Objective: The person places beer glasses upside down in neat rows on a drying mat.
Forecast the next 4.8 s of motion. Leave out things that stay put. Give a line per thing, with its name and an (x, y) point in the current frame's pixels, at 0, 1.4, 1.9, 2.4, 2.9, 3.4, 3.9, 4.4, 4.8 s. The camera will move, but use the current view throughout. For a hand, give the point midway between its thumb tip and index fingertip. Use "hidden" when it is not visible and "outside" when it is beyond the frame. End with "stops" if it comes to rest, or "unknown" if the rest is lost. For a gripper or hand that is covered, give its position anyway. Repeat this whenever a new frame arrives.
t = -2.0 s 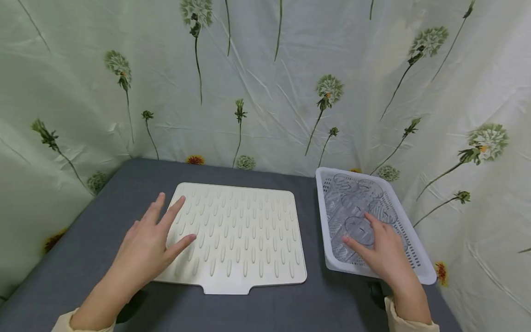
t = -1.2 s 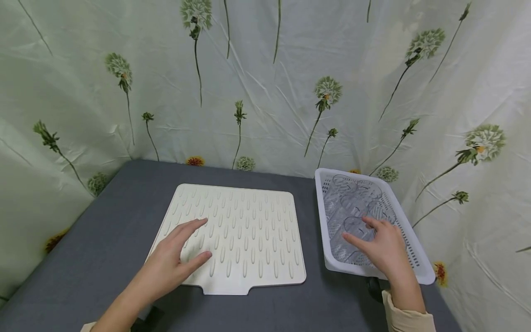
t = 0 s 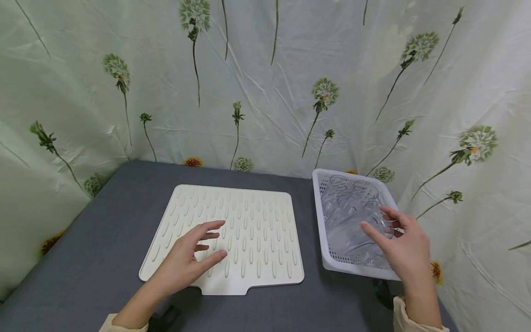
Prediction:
clear beer glass with handle: (365, 234) (313, 225) (293, 229) (280, 235) (269, 238) (263, 240) (260, 241) (258, 240) (254, 236)
left hand: (224, 239) (243, 245) (246, 247) (248, 249) (244, 246) (241, 247) (240, 245) (239, 243) (235, 238)
right hand: (370, 217) (342, 211) (321, 216) (304, 219) (291, 221) (283, 222) (278, 225) (277, 227) (275, 231)

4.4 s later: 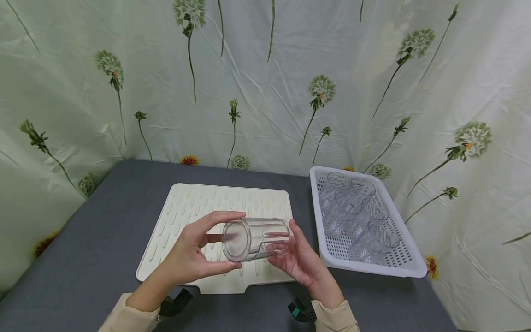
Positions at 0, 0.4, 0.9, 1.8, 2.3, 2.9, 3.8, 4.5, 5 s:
clear beer glass with handle: (256, 239) (253, 234) (241, 223) (209, 195) (200, 190) (192, 185) (186, 187) stops
left hand: (237, 242) (233, 237) (220, 222) (194, 193) (185, 184) (178, 177) stops
right hand: (275, 225) (273, 229) (271, 232) (293, 236) (307, 234) (327, 233) (357, 232) (375, 232) (389, 234)

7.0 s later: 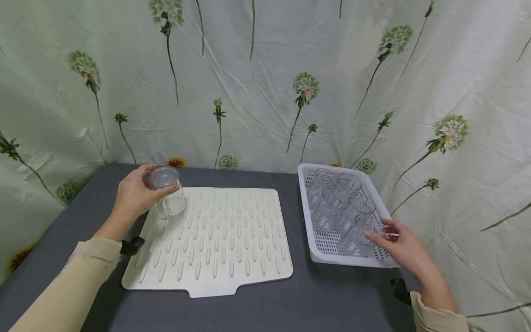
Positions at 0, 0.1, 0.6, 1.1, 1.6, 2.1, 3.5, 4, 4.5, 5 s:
clear beer glass with handle: (360, 235) (360, 235) (360, 235) (360, 235) (360, 235) (360, 235) (362, 229) (359, 225) (344, 223) (323, 225)
left hand: (162, 177) (162, 177) (154, 173) (144, 172) (146, 185) (158, 202) (205, 224) (212, 225) (219, 227) (233, 230)
right hand: (374, 227) (374, 227) (372, 229) (371, 229) (369, 227) (371, 229) (391, 226) (386, 223) (371, 221) (349, 219)

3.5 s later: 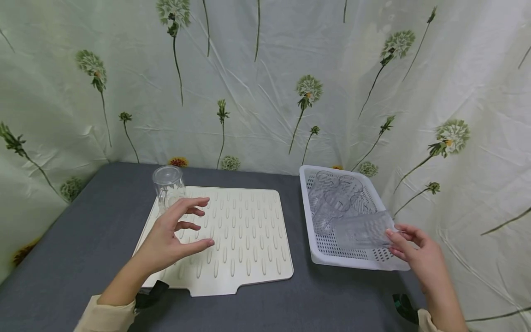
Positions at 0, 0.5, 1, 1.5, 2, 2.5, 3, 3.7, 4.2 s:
clear beer glass with handle: (363, 231) (360, 226) (345, 224) (325, 225) (305, 229) (286, 235) (275, 241) (268, 245) (264, 244)
left hand: (208, 223) (215, 224) (222, 226) (236, 229) (242, 233) (251, 242) (251, 246) stops
right hand: (392, 229) (387, 225) (373, 222) (350, 220) (330, 220) (310, 224) (298, 226) (287, 233) (286, 238)

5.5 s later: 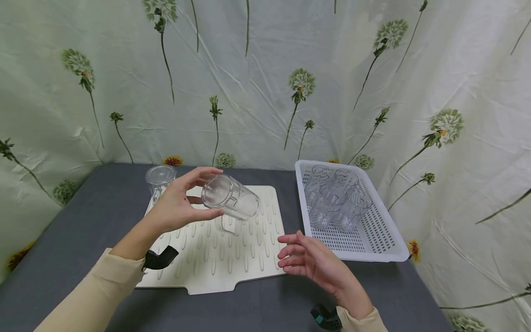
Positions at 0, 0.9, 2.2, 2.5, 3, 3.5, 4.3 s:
clear beer glass with handle: (231, 196) (221, 188) (212, 188) stops
left hand: (219, 194) (215, 181) (211, 176) stops
right hand: (282, 239) (298, 234) (324, 223) (326, 223) (335, 221) (344, 217) (358, 210)

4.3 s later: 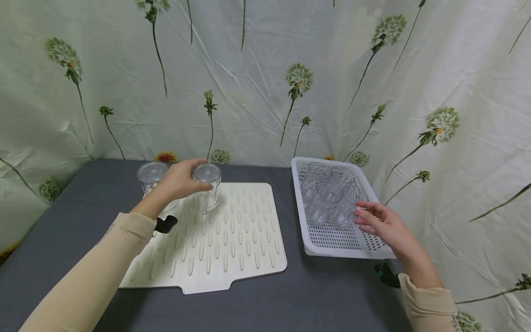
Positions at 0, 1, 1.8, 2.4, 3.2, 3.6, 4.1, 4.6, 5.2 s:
left hand: (207, 173) (204, 173) (195, 177) (190, 192) (187, 225) (187, 237) (186, 252) (187, 264) (192, 265)
right hand: (355, 208) (362, 204) (368, 200) (368, 199) (361, 198) (358, 199) stops

